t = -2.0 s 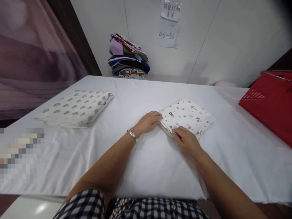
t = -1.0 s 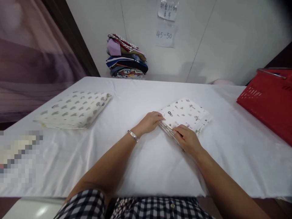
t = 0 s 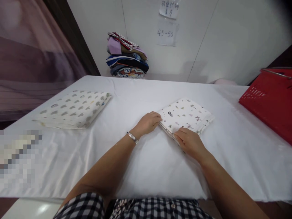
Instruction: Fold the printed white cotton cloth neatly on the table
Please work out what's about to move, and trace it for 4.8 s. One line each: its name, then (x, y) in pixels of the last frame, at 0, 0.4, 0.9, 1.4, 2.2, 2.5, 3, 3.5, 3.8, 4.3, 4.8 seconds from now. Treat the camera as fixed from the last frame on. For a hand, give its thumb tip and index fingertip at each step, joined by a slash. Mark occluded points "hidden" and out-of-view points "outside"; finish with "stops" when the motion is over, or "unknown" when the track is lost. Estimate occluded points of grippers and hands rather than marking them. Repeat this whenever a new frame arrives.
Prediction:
folded white cloth with small prints: (186, 117) (186, 117) (186, 117) (186, 118) (184, 118) (183, 119) (183, 119) (184, 118) (188, 121) (193, 124) (191, 123)
left hand: (159, 122)/(163, 122) (160, 121)/(163, 121) (160, 120)/(162, 121) (160, 120)/(162, 122) (154, 115)/(159, 116) (154, 116)/(159, 115) (154, 119)/(159, 115) (157, 124)/(162, 123) (165, 135)/(168, 132) (165, 133)/(165, 131) (164, 135)/(166, 129)
right hand: (177, 135)/(177, 141) (174, 137)/(174, 137) (176, 135)/(174, 138) (176, 136)/(176, 141) (176, 136)/(175, 138) (176, 134)/(176, 138) (175, 143)/(174, 135) (191, 141)/(186, 133) (204, 148)/(197, 140) (172, 138)/(167, 129) (175, 136)/(168, 129)

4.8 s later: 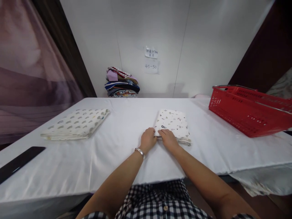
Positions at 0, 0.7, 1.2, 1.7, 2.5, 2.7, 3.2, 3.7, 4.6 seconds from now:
left hand: (154, 137)/(156, 132) (154, 137)/(161, 132) (160, 139)/(164, 134) stops
right hand: (163, 136)/(157, 132) (188, 134)/(185, 132) (183, 122)/(185, 124) (182, 122)/(184, 124) (182, 123)/(185, 124) (182, 124)/(185, 126) (181, 121)/(186, 123) (182, 123)/(186, 123) (183, 121)/(186, 121)

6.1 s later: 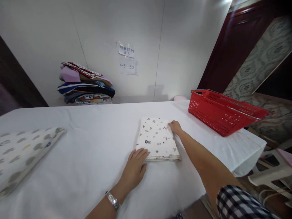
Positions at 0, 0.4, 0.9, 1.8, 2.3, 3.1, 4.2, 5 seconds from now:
folded white cloth with small prints: (157, 139) (157, 140) (157, 139) (157, 139) (157, 139) (157, 138) (133, 150) (134, 139)
left hand: (143, 163)/(150, 153) (143, 163)/(150, 153) (142, 163)/(150, 153) (143, 164)/(150, 153) (142, 164)/(150, 153) (144, 162)/(150, 152) (104, 149)/(98, 146) (105, 147)/(101, 143)

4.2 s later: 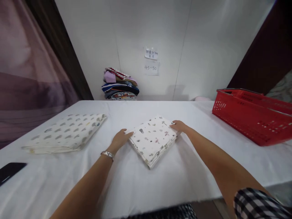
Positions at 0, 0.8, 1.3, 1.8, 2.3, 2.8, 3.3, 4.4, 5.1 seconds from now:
folded white cloth with small prints: (153, 139) (154, 129) stops
left hand: (132, 132)/(127, 131) (132, 131)/(130, 129) (136, 141)/(134, 147) (136, 142)/(134, 148) (137, 143)/(135, 148) (136, 144)/(135, 148) (139, 146)/(136, 149) (137, 146)/(132, 152) (136, 145)/(133, 150)

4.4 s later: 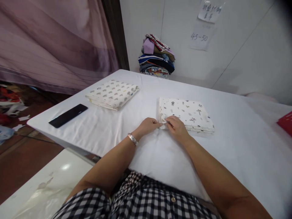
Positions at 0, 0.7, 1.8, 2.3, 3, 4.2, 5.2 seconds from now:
left hand: (162, 124)/(156, 127) (161, 123)/(157, 126) (161, 123)/(156, 125) (159, 122)/(156, 126) (163, 124)/(159, 126) (164, 118)/(159, 117) (165, 121)/(160, 117)
right hand: (168, 123)/(164, 122) (165, 126)/(163, 123) (167, 124)/(164, 122) (164, 127)/(163, 121) (168, 123)/(166, 120) (166, 124)/(163, 121) (217, 129)/(212, 128)

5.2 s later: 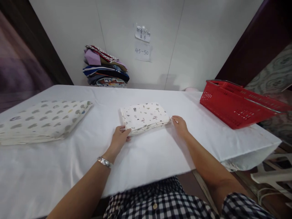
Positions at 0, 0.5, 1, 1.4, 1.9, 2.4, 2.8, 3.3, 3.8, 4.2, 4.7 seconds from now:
folded white cloth with small prints: (145, 117) (145, 117) (145, 118) (146, 118) (147, 123) stops
left hand: (131, 129)/(126, 127) (131, 129)/(126, 127) (133, 131)/(127, 127) (130, 131)/(126, 128) (124, 137)/(121, 131) (140, 137)/(143, 134) (142, 137)/(143, 135) (143, 136)/(143, 136) (143, 136)/(143, 136) (142, 139)/(143, 135) (142, 138)/(143, 136)
right hand: (172, 120)/(170, 120) (167, 118)/(170, 121) (166, 120)/(170, 121) (166, 122)/(170, 122) (169, 130)/(171, 128) (156, 134)/(153, 133) (155, 135)/(152, 134) (156, 134)/(153, 134) (156, 133)/(153, 134) (156, 137)/(153, 134) (156, 135)/(153, 134)

